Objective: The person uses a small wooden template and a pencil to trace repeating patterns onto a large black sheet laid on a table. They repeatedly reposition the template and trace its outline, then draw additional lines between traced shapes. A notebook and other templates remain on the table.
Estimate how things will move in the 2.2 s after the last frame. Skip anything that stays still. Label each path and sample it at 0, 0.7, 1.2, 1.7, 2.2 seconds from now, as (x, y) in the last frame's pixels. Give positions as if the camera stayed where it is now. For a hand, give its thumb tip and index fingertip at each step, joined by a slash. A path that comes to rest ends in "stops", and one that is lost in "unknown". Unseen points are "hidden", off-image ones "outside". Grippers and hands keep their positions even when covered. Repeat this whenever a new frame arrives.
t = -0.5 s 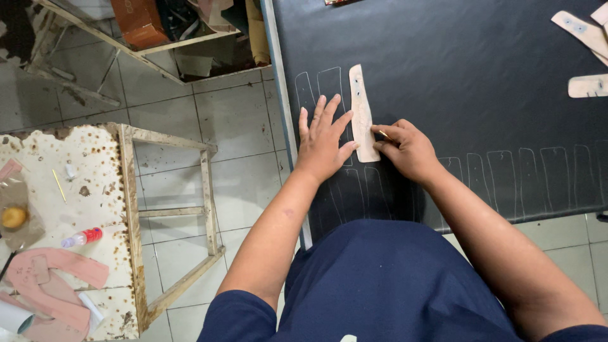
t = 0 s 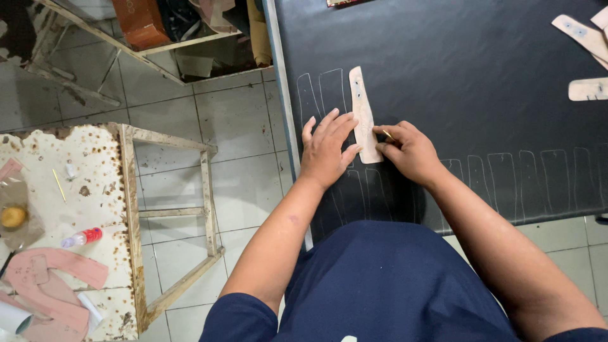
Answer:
thin yellow pencil: (388, 135) (388, 125) (359, 123) (355, 75) (367, 59)
left hand: (358, 149)/(356, 122) (357, 149)/(359, 130) (371, 158)/(363, 139) (372, 147)/(368, 134) (370, 147)/(370, 133)
right hand: (379, 146)/(375, 128) (384, 130)/(379, 124) (358, 123)/(360, 123) (355, 75)/(358, 75) (368, 56)/(370, 53)

